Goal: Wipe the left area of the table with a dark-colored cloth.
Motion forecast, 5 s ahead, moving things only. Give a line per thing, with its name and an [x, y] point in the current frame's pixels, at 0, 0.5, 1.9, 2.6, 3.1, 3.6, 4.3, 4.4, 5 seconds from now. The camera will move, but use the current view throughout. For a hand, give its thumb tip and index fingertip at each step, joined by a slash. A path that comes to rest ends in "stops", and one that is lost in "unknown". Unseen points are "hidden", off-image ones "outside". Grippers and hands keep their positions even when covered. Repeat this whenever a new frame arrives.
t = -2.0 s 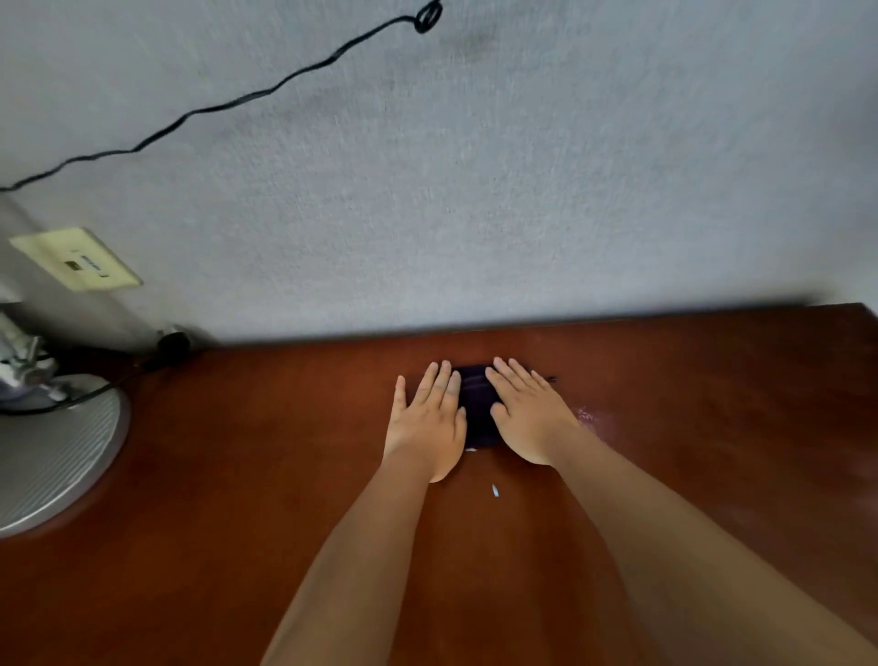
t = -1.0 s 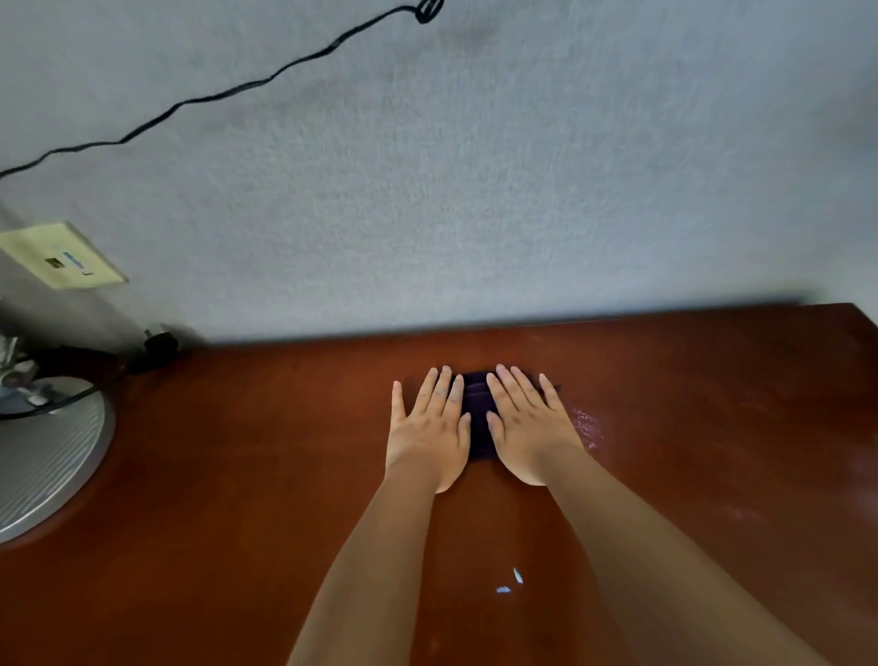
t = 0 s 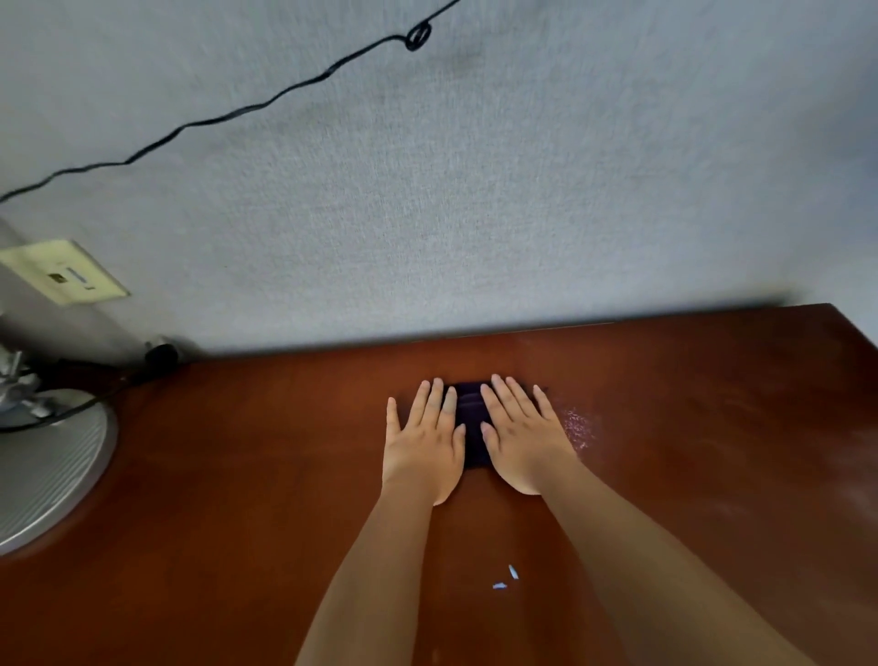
folded dark purple cloth: [473, 424] [478, 374] [517, 356] [556, 410] [543, 368] [555, 394] [579, 475] [573, 450] [543, 357]
left hand: [460, 418]/[448, 380] [468, 366]/[459, 333] [508, 350]/[493, 322] [546, 407]/[530, 370] [534, 362]/[518, 332] [546, 393]/[530, 360] [568, 470]/[553, 422] [563, 446]/[549, 402] [535, 350]/[526, 320]
right hand: [490, 422]/[483, 376] [488, 366]/[491, 332] [529, 344]/[524, 315] [572, 402]/[565, 366] [555, 354]/[548, 325] [570, 384]/[561, 351] [594, 469]/[584, 423] [588, 443]/[579, 402] [556, 349]/[549, 320]

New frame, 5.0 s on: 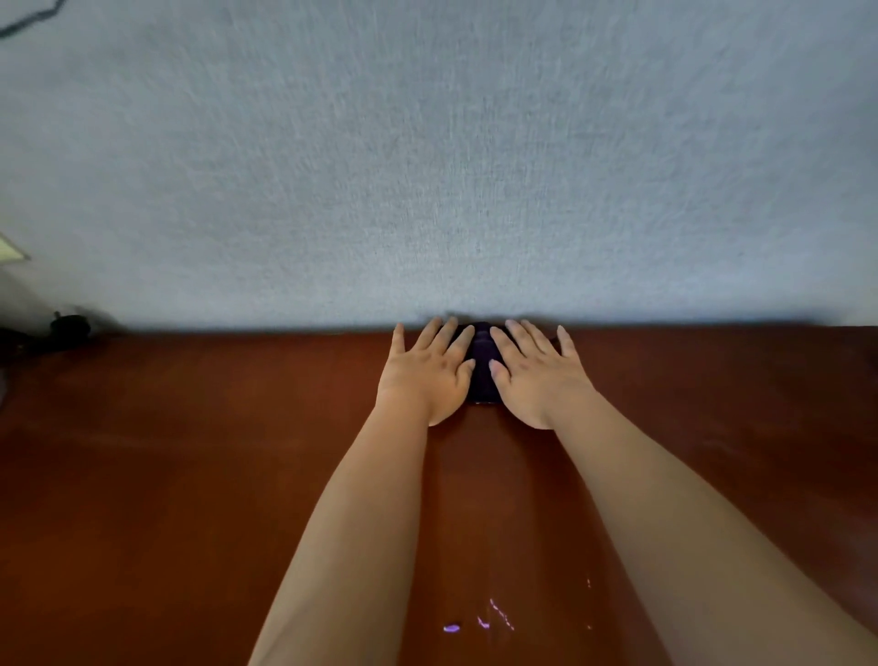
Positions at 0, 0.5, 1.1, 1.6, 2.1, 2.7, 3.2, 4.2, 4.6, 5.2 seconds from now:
folded dark purple cloth: [481, 364] [480, 451] [459, 579] [430, 457] [384, 512] [383, 607] [406, 417] [385, 522] outside [399, 609]
left hand: [468, 354]/[467, 318] [462, 445]/[463, 395] [440, 569]/[453, 496] [414, 451]/[428, 402] [362, 515]/[369, 456] [356, 616]/[358, 534] [389, 412]/[387, 371] [363, 526]/[366, 464] outside/[333, 614] [372, 623]/[367, 541]
right hand: [494, 354]/[496, 320] [494, 447]/[499, 399] [473, 587]/[491, 508] [442, 453]/[457, 402] [392, 512]/[409, 448] [392, 596]/[394, 516] [414, 409]/[418, 366] [392, 516]/[401, 453] outside/[376, 592] [407, 596]/[401, 517]

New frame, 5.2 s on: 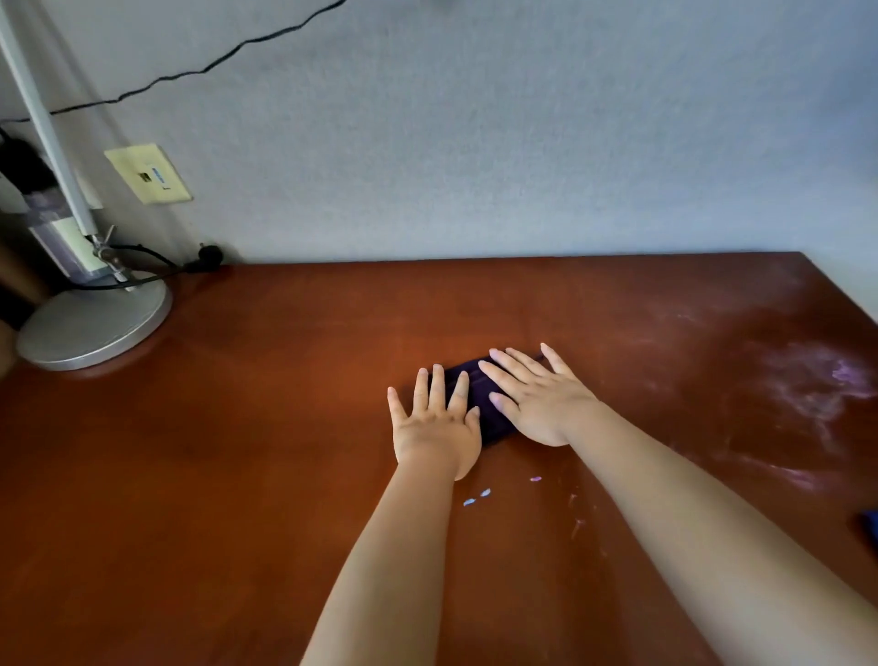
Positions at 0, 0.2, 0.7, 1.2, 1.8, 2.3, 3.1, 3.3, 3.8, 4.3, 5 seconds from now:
folded dark purple cloth: [484, 401] [499, 367] [531, 324] [548, 366] [510, 431] [483, 489] [492, 477] [493, 500] [481, 533] [475, 474] [520, 619]
left hand: [471, 402]/[460, 367] [486, 366]/[475, 336] [521, 321]/[512, 295] [539, 363]/[529, 328] [495, 426]/[503, 382] [466, 496]/[464, 440] [437, 496]/[442, 489] [440, 523]/[443, 505] [451, 524]/[455, 471] [462, 448]/[453, 399] [504, 612]/[481, 520]
right hand: [492, 388]/[481, 353] [505, 353]/[494, 323] [541, 314]/[536, 286] [563, 357]/[566, 323] [525, 429]/[540, 389] [502, 483]/[499, 431] [554, 485]/[547, 445] [563, 513]/[552, 476] [501, 512]/[494, 461] [487, 450]/[480, 402] [538, 608]/[539, 548]

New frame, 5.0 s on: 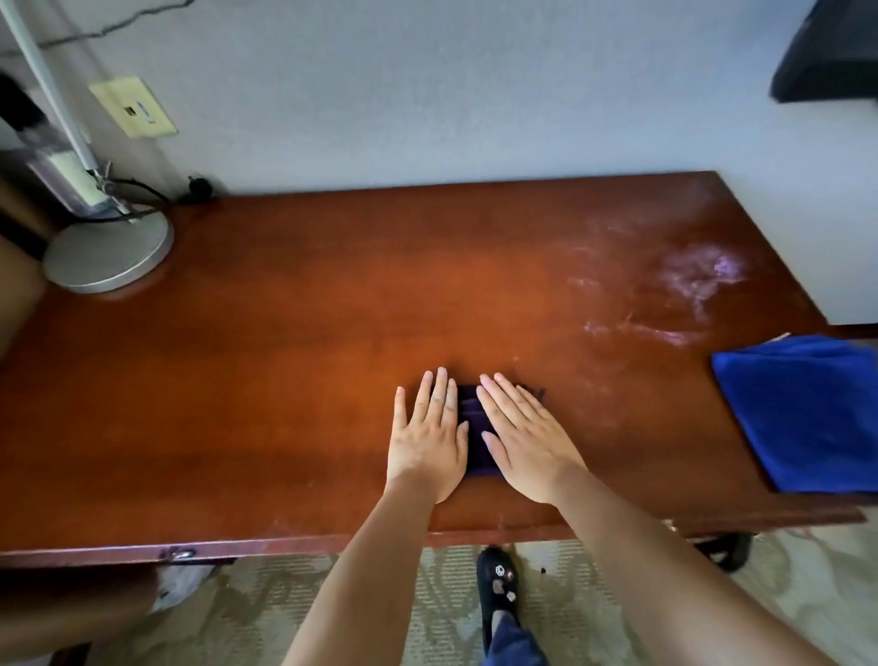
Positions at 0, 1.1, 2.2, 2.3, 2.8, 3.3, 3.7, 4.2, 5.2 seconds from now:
folded dark purple cloth: [476, 430] [498, 343] [357, 437] [335, 444] [283, 471] [330, 495] [420, 501] [539, 474] [580, 386]
left hand: [464, 418]/[449, 373] [486, 330]/[475, 296] [345, 422]/[339, 381] [322, 430]/[316, 389] [265, 460]/[251, 420] [315, 481]/[299, 438] [405, 500]/[396, 432] [526, 454]/[514, 404] [569, 375]/[555, 335]
right hand: [488, 423]/[491, 394] [510, 331]/[498, 302] [362, 436]/[365, 383] [339, 443]/[343, 389] [280, 471]/[282, 414] [333, 504]/[333, 433] [438, 511]/[424, 434] [572, 479]/[542, 412] [599, 374]/[588, 344]

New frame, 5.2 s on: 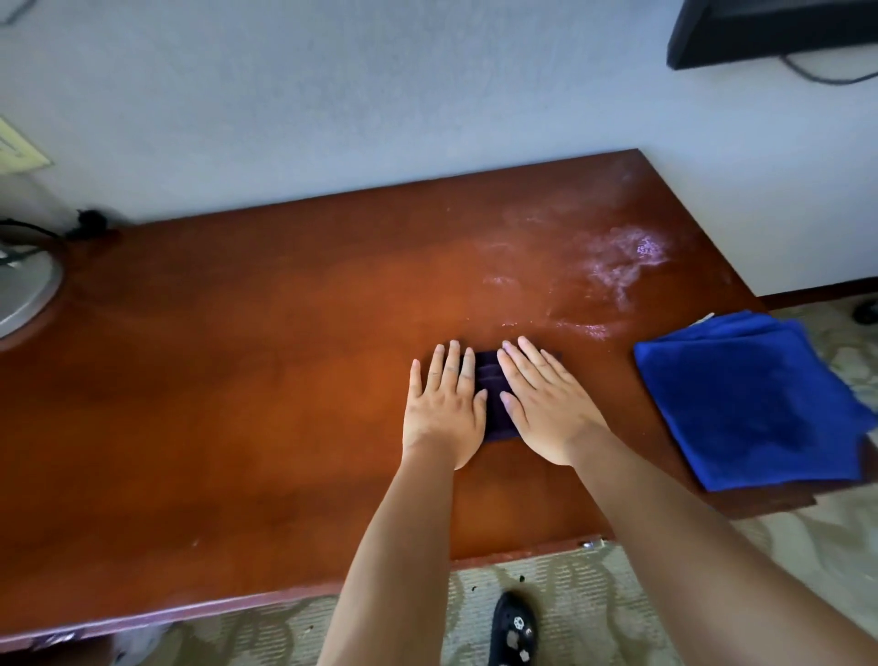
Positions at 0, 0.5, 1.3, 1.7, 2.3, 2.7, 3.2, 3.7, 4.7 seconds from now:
folded dark purple cloth: [494, 395] [510, 443] [484, 286] [484, 330] [489, 337] [494, 360] [485, 360] [483, 331] [485, 328]
left hand: [480, 384]/[465, 342] [500, 425]/[489, 374] [475, 274]/[464, 243] [475, 321]/[465, 284] [451, 382]/[456, 371] [471, 389]/[461, 392] [461, 332]/[439, 300] [464, 300]/[442, 269] [462, 322]/[464, 289]
right hand: [503, 382]/[503, 347] [524, 433]/[524, 385] [488, 273]/[487, 241] [495, 318]/[493, 286] [520, 348]/[508, 342] [520, 365]/[528, 373] [493, 335]/[495, 303] [488, 310]/[484, 280] [492, 317]/[499, 285]

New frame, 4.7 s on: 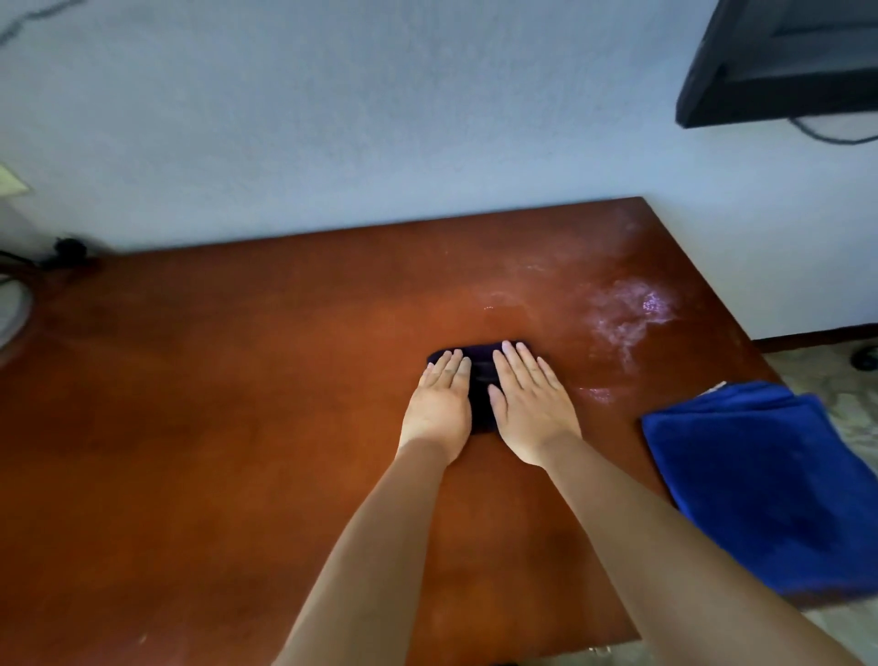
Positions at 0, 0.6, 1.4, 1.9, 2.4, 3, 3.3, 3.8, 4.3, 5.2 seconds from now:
folded dark purple cloth: [481, 387] [468, 291] [476, 321] [473, 288] [463, 245] [465, 262] [466, 281] [468, 241] [479, 243] [500, 268]
left hand: [457, 379]/[461, 342] [456, 283]/[452, 255] [464, 313]/[454, 283] [462, 279]/[456, 253] [452, 236]/[447, 213] [454, 254]/[445, 231] [456, 275]/[447, 249] [458, 232]/[450, 210] [468, 236]/[460, 214] [490, 262]/[483, 236]
right hand: [489, 377]/[498, 340] [476, 277]/[475, 248] [484, 308]/[486, 278] [479, 273]/[482, 245] [468, 233]/[471, 209] [471, 249]/[474, 226] [476, 265]/[473, 245] [472, 229]/[474, 207] [485, 230]/[488, 209] [512, 254]/[507, 232]

